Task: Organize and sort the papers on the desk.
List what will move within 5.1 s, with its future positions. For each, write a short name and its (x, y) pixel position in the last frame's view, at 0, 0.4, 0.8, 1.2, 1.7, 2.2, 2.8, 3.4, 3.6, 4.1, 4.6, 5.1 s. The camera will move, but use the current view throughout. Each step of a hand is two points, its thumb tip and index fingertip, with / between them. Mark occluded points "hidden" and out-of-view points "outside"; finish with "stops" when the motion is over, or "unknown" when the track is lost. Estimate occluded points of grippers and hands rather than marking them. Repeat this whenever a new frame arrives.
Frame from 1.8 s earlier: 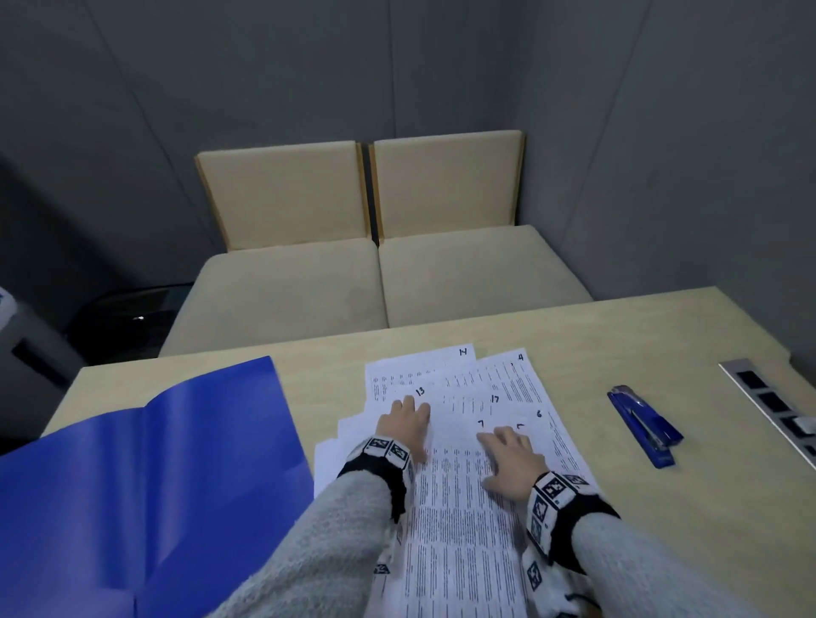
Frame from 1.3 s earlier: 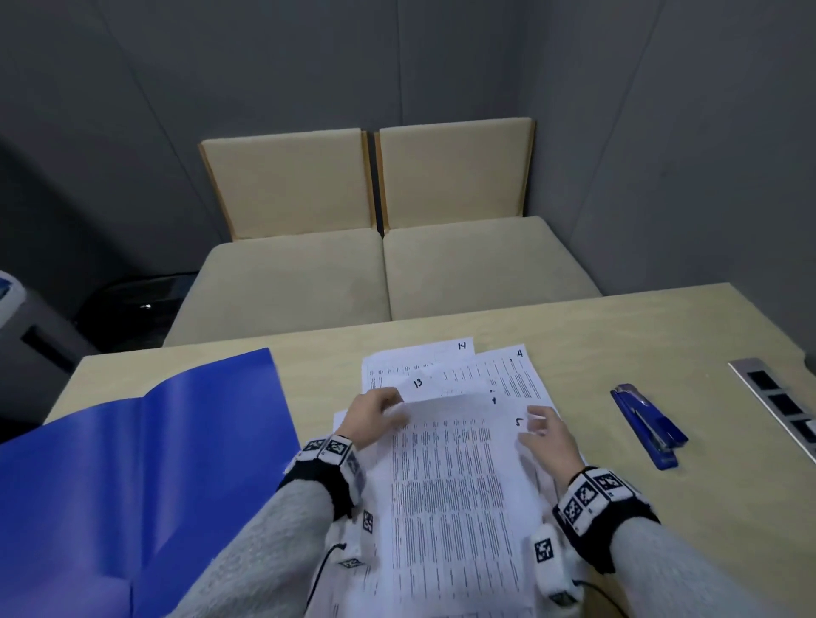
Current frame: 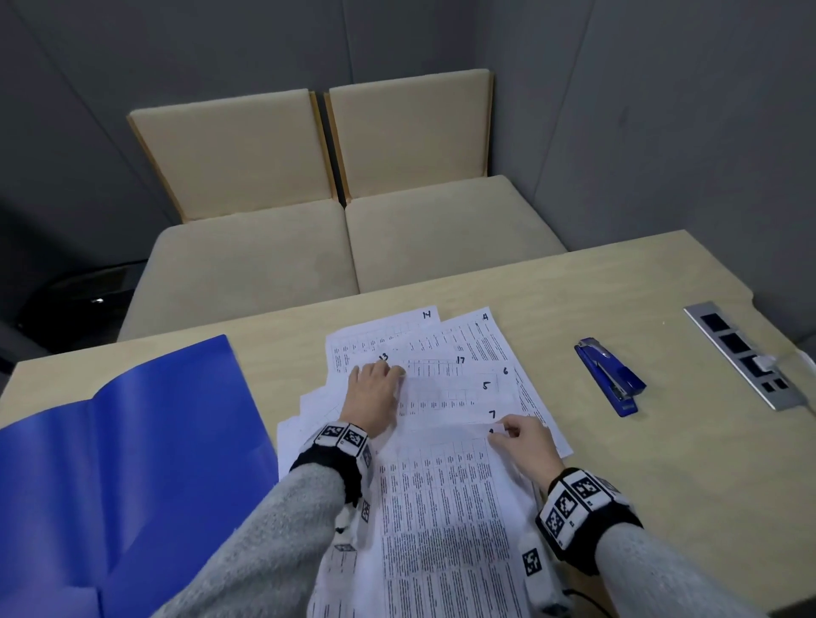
printed sheet numbered 1: (440, 529) (443, 527) (443, 527) (445, 532) (422, 526) (437, 527) (440, 523) (429, 528) (419, 529) (421, 536) (409, 524) (411, 528)
printed sheet numbered 3: hidden hidden hidden hidden hidden hidden hidden hidden hidden (447, 430) (478, 380) (470, 391)
printed sheet numbered 5: (446, 396) (456, 409) (486, 413) (477, 423) (453, 413) (472, 417) (479, 420) (467, 418) (454, 413) hidden hidden hidden
printed sheet numbered 7: (453, 419) (465, 422) (462, 428) (458, 434) (441, 423) (456, 424) (461, 425) (451, 426) (435, 421) hidden hidden hidden
printed sheet numbered 13: (372, 362) (372, 362) (372, 362) (372, 362) (374, 370) (399, 389) (424, 392) hidden hidden hidden hidden hidden
printed sheet numbered 17: (436, 367) (436, 367) (436, 367) (436, 367) (436, 367) (436, 367) (448, 366) (450, 405) (445, 407) hidden hidden hidden
left hand: (390, 396)/(403, 368) (408, 413)/(404, 423) (408, 403)/(416, 398) (378, 387)/(378, 388) (384, 382)/(385, 362) (406, 386)/(412, 390) (416, 363)/(413, 358) (448, 417)/(430, 400) (410, 427)/(413, 402) (391, 453)/(395, 453) (391, 438)/(394, 438) (394, 429)/(397, 429)
right hand: (494, 434)/(501, 441) (491, 436)/(496, 433) (488, 437)/(493, 441) (484, 443)/(489, 448) (459, 428)/(458, 433) (479, 435)/(473, 438) (484, 438)/(478, 439) (471, 438)/(465, 435) (448, 439)/(445, 432) (502, 407)/(511, 407) (557, 415)/(569, 419) (534, 451)/(529, 435)

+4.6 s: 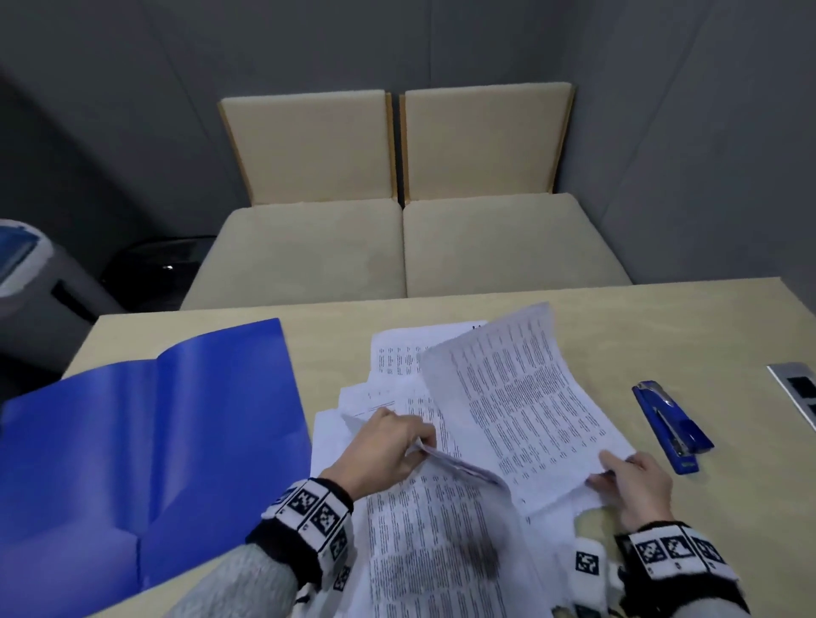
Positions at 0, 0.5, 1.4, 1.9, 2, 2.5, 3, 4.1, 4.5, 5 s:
printed sheet numbered 1: (433, 542) (435, 546) (439, 543) (442, 537) (441, 541) (438, 526) (438, 511) (476, 495) (453, 506) (455, 506)
printed sheet numbered 3: (523, 405) (512, 416) (474, 414) (475, 423) (472, 422) (497, 383) (501, 417) (576, 280) (505, 381) (482, 382)
left hand: (426, 450)/(429, 451) (430, 441)/(433, 441) (421, 454)/(424, 455) (425, 442)/(428, 445) (424, 439)/(426, 443) (421, 422)/(424, 419) (446, 443)/(434, 409) (492, 394)/(491, 392) (457, 386)/(455, 390) (443, 401)/(437, 402)
right hand: (604, 458)/(618, 466) (573, 491)/(570, 473) (513, 338)/(506, 315) (563, 497)/(575, 483) (568, 487)/(579, 476) (590, 354)/(575, 352) (523, 396)/(526, 380) (673, 256)/(681, 251) (546, 403)/(535, 393) (510, 447)/(523, 437)

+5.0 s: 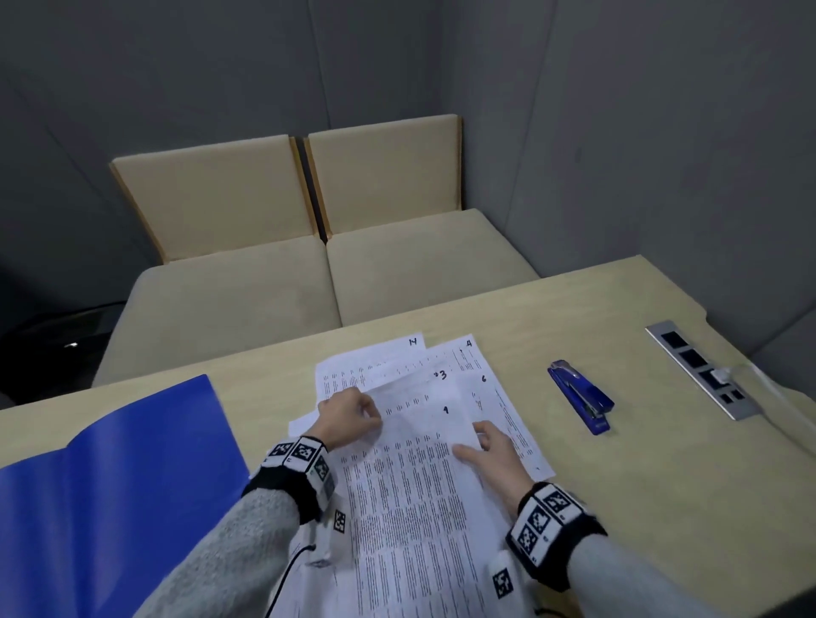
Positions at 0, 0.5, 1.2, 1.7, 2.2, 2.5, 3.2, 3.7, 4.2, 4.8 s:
blue stapler: (580, 395) (580, 395) (580, 395) (580, 395) (580, 395) (580, 395) (580, 395) (579, 385) (605, 362) (507, 321)
printed sheet numbered 1: (411, 516) (463, 505) (465, 509) (459, 517) (477, 521) (477, 501) (507, 510) (529, 514) (588, 476) (615, 466)
printed sheet numbered 3: (414, 392) (451, 407) (445, 412) (444, 412) (441, 409) (457, 380) (484, 395) (497, 406) (558, 379) (574, 380)
printed sheet numbered 4: (467, 363) (467, 363) (455, 361) (481, 351) (379, 271) (382, 363) (469, 371) (492, 375) (546, 353) (558, 354)
left hand: (383, 419)/(377, 421) (396, 368)/(393, 351) (390, 368)/(385, 365) (390, 327)/(387, 336) (256, 220)/(264, 224) (302, 353)/(308, 358) (398, 387)/(433, 417) (440, 474)/(432, 456) (506, 451)/(509, 440) (508, 406)/(481, 404)
right hand: (450, 447)/(462, 435) (493, 449)/(503, 437) (491, 453)/(497, 438) (488, 455)/(482, 447) (497, 446)/(484, 432) (506, 422)/(494, 413) (526, 439)/(522, 439) (581, 397)/(596, 376) (617, 369)/(623, 370) (511, 317)/(516, 317)

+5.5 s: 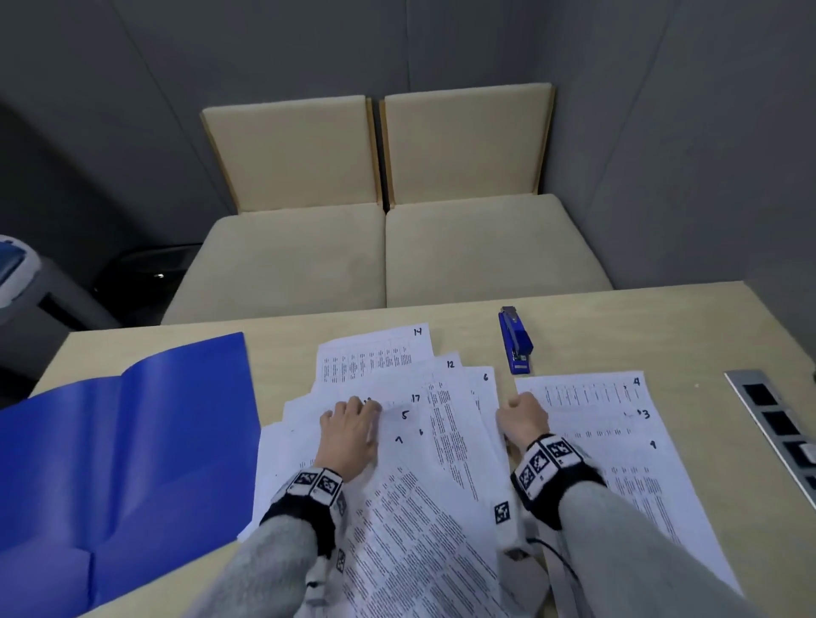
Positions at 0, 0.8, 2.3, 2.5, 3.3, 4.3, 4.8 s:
printed sheet numbered 1: (631, 522) (631, 522) (631, 522) (631, 522) (631, 522) (644, 553) (628, 559)
printed sheet numbered 3: (599, 427) (599, 427) (599, 427) (599, 427) (599, 427) (638, 446) (627, 450)
printed sheet numbered 4: (584, 392) (584, 392) (584, 392) (584, 392) (584, 392) (584, 392) (609, 407)
printed sheet numbered 5: (389, 419) (340, 442) (265, 404) (351, 388) (423, 400) (451, 371) (449, 373)
printed sheet numbered 6: (482, 408) (474, 351) (375, 496) (399, 496) (420, 509) (435, 484) (432, 487)
left hand: (373, 434)/(378, 405) (339, 431)/(343, 441) (324, 319)/(333, 338) (300, 361)/(327, 388) (369, 451)/(365, 447) (387, 424)/(379, 435) (385, 424)/(379, 422)
right hand: (509, 415)/(511, 407) (526, 341)/(530, 345) (432, 377)/(433, 381) (457, 406)/(466, 403) (649, 476)/(664, 420) (676, 467)/(669, 459) (663, 472)/(666, 459)

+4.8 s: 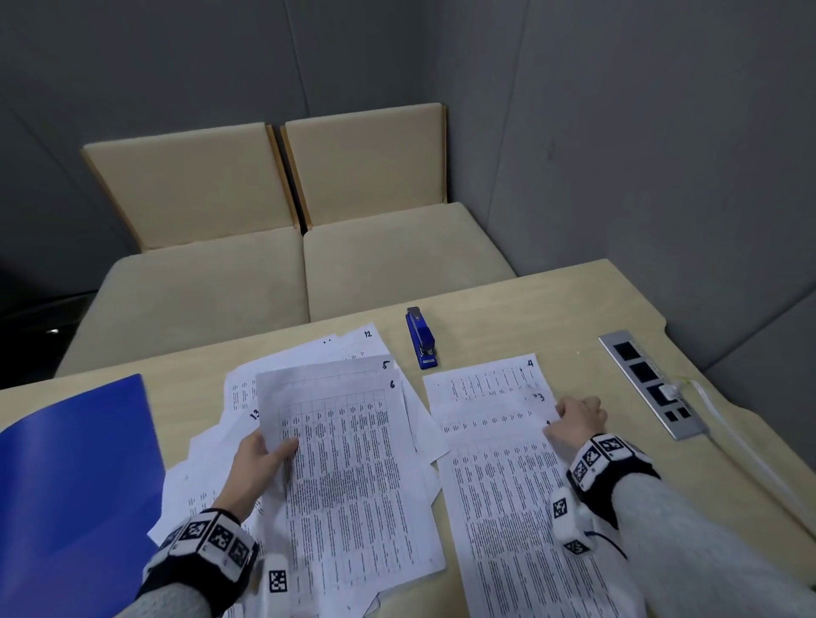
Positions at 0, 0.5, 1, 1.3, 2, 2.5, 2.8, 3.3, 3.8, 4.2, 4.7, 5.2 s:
printed sheet numbered 1: (516, 512) (526, 507) (554, 497) (530, 515) (539, 514) (555, 521) (511, 542) (487, 527) (478, 527) (551, 491) (568, 472) (568, 472)
printed sheet numbered 3: (491, 412) (507, 397) (546, 380) (505, 412) (523, 403) (533, 408) (491, 432) (473, 429) (466, 429) (514, 398) (491, 376) (491, 376)
printed sheet numbered 4: (485, 380) (504, 364) (547, 343) (500, 378) (524, 372) (536, 371) (487, 395) (468, 400) (461, 400) (506, 369) (482, 353) (482, 353)
printed sheet numbered 5: (329, 372) (314, 312) (410, 331) (432, 340) (351, 266) (431, 455) (433, 392) (450, 376) (452, 375) (503, 349) (494, 338) (494, 338)
printed sheet numbered 6: (347, 491) (345, 423) (432, 438) (441, 426) (453, 359) (453, 359) (453, 359) (451, 359) (451, 358) (483, 341) (475, 329) (475, 329)
printed sheet numbered 7: (300, 465) (300, 465) (300, 465) (300, 465) (300, 465) (300, 465) (300, 465) (300, 465) (300, 465) (300, 465) (318, 497) (288, 513)
left hand: (296, 439)/(291, 439) (292, 387)/(288, 382) (403, 402)/(389, 395) (402, 356)/(409, 379) (274, 235)/(294, 249) (378, 397)/(386, 410) (397, 419)/(412, 431) (401, 401)/(408, 413) (422, 455)/(399, 437) (441, 440)/(426, 412) (290, 459)/(253, 429) (288, 472)/(282, 440)
right hand: (556, 432)/(558, 420) (564, 417)/(560, 405) (589, 408)/(583, 396) (559, 435)/(549, 416) (569, 432)/(560, 413) (582, 435)/(567, 419) (555, 461)/(541, 451) (529, 459)/(543, 453) (533, 456)/(541, 453) (584, 403)/(594, 389) (430, 430)/(429, 416) (403, 492)/(410, 453)

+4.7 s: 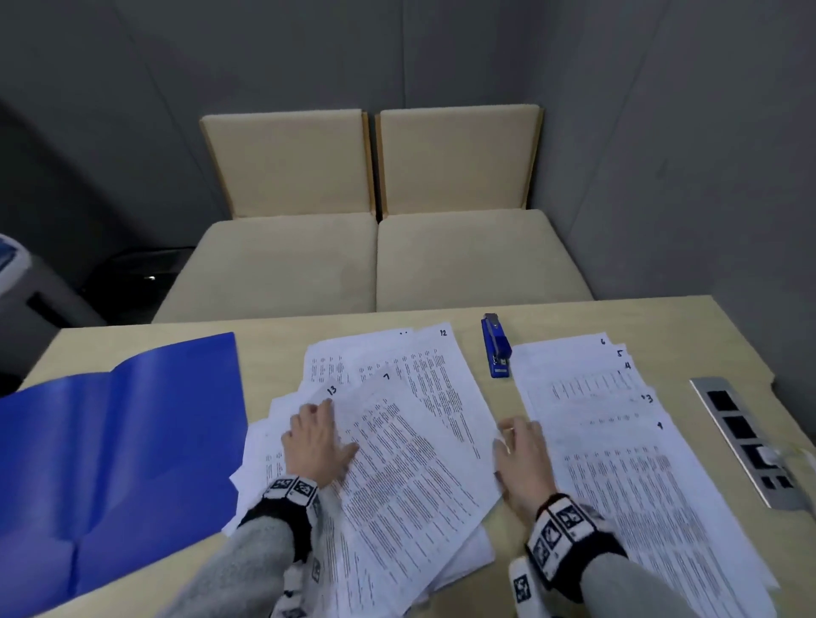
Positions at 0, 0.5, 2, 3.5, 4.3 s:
printed sheet numbered 6: (561, 349) (561, 349) (561, 349) (561, 349) (551, 370)
printed sheet numbered 7: (402, 484) (378, 493) (422, 487) (448, 418) (500, 217)
printed sheet numbered 12: (436, 382) (436, 382) (431, 382) hidden (434, 439)
left hand: (359, 438)/(329, 403) (356, 450)/(355, 419) (366, 371)/(372, 362) (410, 393)/(409, 398) (418, 234)/(423, 232)
right hand: (499, 441)/(500, 427) (462, 495)/(473, 458) (482, 453)/(487, 445) (518, 384)/(520, 385) (555, 359)/(549, 357)

